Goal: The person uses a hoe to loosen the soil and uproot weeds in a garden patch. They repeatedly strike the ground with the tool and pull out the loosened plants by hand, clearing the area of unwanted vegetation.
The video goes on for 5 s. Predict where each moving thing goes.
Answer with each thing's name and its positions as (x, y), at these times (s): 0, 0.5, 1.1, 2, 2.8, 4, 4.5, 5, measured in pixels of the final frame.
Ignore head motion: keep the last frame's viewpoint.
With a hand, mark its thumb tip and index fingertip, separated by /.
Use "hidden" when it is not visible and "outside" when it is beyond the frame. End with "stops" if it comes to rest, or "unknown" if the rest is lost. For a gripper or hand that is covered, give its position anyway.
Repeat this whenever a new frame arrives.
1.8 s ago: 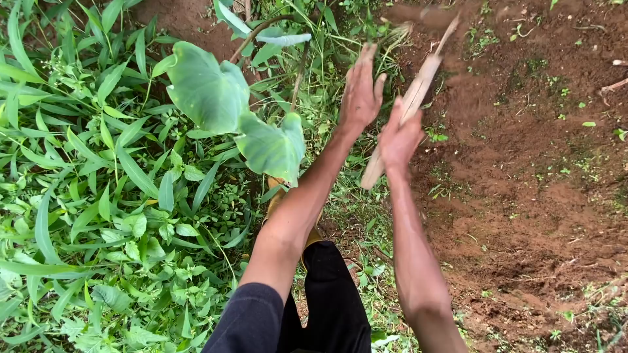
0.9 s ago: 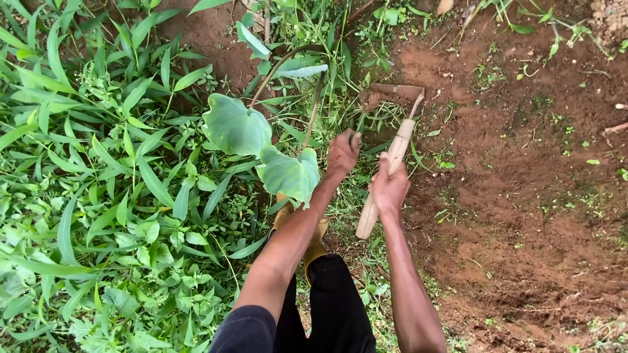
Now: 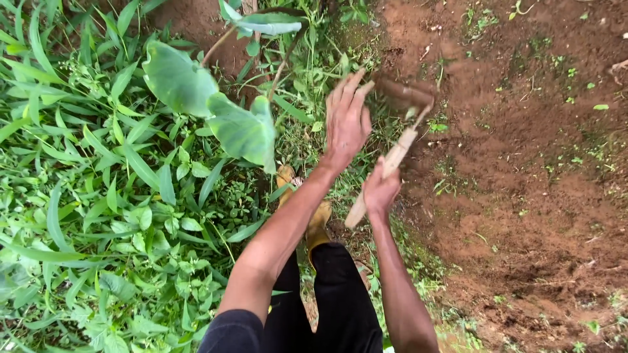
hand hoe with wooden handle: (402, 147) (395, 177) (346, 48) (320, 105) (394, 125) (406, 172) (379, 183) (387, 179)
taro plant with large leaves: (221, 98) (221, 127) (246, 137) (211, 152) (242, 163) stops
left hand: (359, 105)/(372, 85) (270, 83)/(281, 92) (283, 97)/(286, 100) (226, 159)/(230, 157) (295, 199)/(288, 190) (329, 179)/(331, 163) (322, 184)/(329, 171) (322, 205)/(327, 188)
right hand: (379, 161)/(379, 166) (380, 197)/(382, 193) (328, 69)/(331, 70) (307, 123)/(310, 128) (370, 137)/(373, 136) (383, 181)/(379, 178) (364, 184)/(356, 185) (375, 181)/(367, 182)

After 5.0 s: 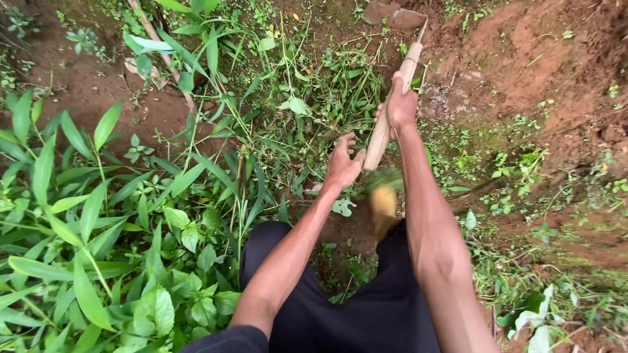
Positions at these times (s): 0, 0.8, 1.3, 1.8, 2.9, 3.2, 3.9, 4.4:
hand hoe with wooden handle: (408, 65) (418, 109) (407, 135) (391, 109) (396, 121) (414, 91) (392, 117) (438, 95)
tuft of green grass: hidden hidden (374, 95) (374, 95) (358, 112) (361, 110) (361, 114) (364, 115)
left hand: (364, 151)/(354, 136) (351, 145)/(348, 144) (359, 147)/(356, 149) (353, 138)/(348, 126) (346, 132)/(346, 142) (350, 125)/(344, 141) (355, 129)/(359, 144) (360, 130)/(362, 148)
right hand: (398, 75)/(389, 93) (405, 124)/(395, 130) (394, 147)/(387, 152) (377, 122)/(371, 130) (384, 135)/(378, 141) (395, 109)/(392, 104) (378, 132)/(378, 139) (418, 108)/(411, 112)

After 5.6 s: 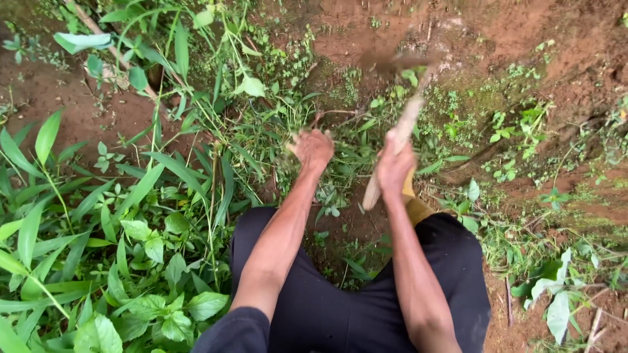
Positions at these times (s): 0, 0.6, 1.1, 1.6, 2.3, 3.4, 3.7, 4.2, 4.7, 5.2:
hand hoe with wooden handle: (408, 118) (421, 135) (397, 164) (491, 17) (438, 85) outside outside outside outside outside
thin curved brown twig: (332, 112) (326, 114) (348, 112) (343, 110) (339, 111) (322, 118) stops
left hand: (331, 137)/(320, 144) (358, 109)/(354, 106) (351, 115)/(351, 116) (375, 100)/(378, 99) (362, 124)/(363, 125) outside outside outside outside outside
right hand: (392, 133)/(386, 138) (405, 145)/(396, 150) (385, 170)/(378, 180) (483, 11)/(466, 19) (418, 99)/(412, 112) outside outside outside/(318, 2) outside outside

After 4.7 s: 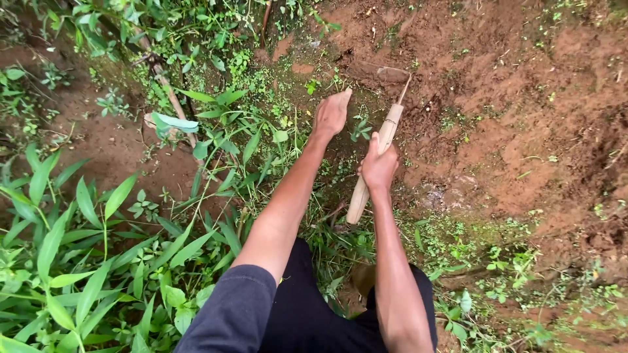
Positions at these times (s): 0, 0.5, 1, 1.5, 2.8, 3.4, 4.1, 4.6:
hand hoe with wooden handle: (391, 124) (387, 126) (378, 123) (371, 117) (383, 112) (343, 154) (355, 152) (347, 166)
left hand: (350, 91)/(354, 99) (347, 100)/(344, 115) (323, 115)/(309, 101) (304, 132)/(304, 140) (302, 135)/(300, 149) (309, 142)/(312, 141) (301, 186)/(304, 184) (297, 182)/(295, 171)
right hand: (374, 136)/(372, 147) (373, 141)/(372, 147) (364, 137)/(364, 142) (357, 130)/(358, 138) (365, 129)/(367, 132) (331, 170)/(337, 174) (344, 167)/(346, 172) (333, 178)/(337, 182)

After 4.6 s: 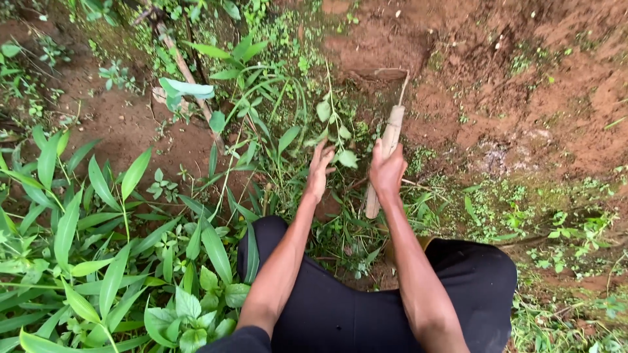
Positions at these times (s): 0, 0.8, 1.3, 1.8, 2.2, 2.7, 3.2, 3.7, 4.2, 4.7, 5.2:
hand hoe with wooden handle: (392, 127) (392, 147) (411, 155) (402, 158) (407, 159) (470, 108) (461, 116) (407, 157) (429, 120) (382, 93) (365, 135)
weed sprig with pale oval leaves: (332, 113) (331, 115) (329, 112) (325, 114) (321, 112) (324, 113) (325, 114) (328, 114) (326, 113) (317, 104) (301, 132)
left hand: (332, 150)/(327, 138) (333, 150)/(337, 156) (331, 148)/(335, 158) (325, 149)/(331, 158) (317, 148)/(322, 155) (322, 151)/(327, 161) (323, 150)/(328, 159) (329, 151)/(335, 158) (323, 146)/(322, 144) (315, 114)/(321, 123) (306, 140)/(307, 146)
right hand: (376, 143)/(379, 147) (375, 160)/(382, 172) (392, 163)/(387, 173) (386, 166)/(381, 174) (390, 165)/(382, 174) (449, 116)/(438, 123) (437, 127)/(429, 137) (390, 165)/(383, 180) (409, 133)/(405, 143) (369, 112)/(367, 121) (353, 148)/(357, 156)

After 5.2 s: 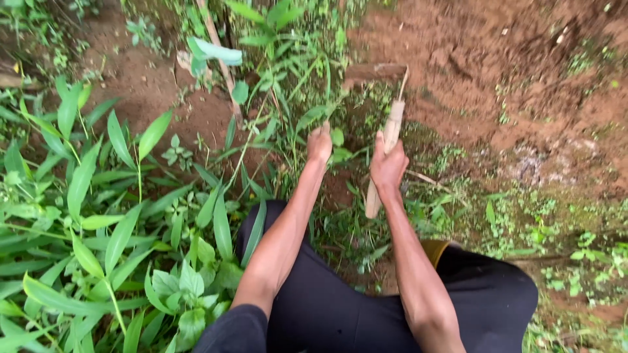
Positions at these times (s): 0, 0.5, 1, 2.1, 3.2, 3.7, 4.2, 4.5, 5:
hand hoe with wooden handle: (394, 124) (384, 139) (379, 159) (393, 101) (363, 129) (379, 139) (405, 167) (420, 152) (355, 88)
long-bladed grass weed: hidden hidden (308, 76) (308, 76) (308, 76) (308, 76) (308, 76) (298, 93) (304, 102)
left hand: (329, 122)/(329, 129) (326, 138)/(335, 143) (323, 135)/(328, 138) (329, 110)/(326, 116) (357, 120)/(333, 134) (323, 123)/(323, 125) (331, 84)/(302, 77) (309, 78)/(324, 83) (318, 96)/(313, 101)
right hand: (379, 135)/(381, 144) (371, 149)/(372, 157) (361, 169)/(370, 176) (374, 115)/(380, 114) (353, 144)/(365, 150) (369, 148)/(373, 152) (389, 172)/(380, 179) (402, 156)/(396, 158) (345, 108)/(357, 110)

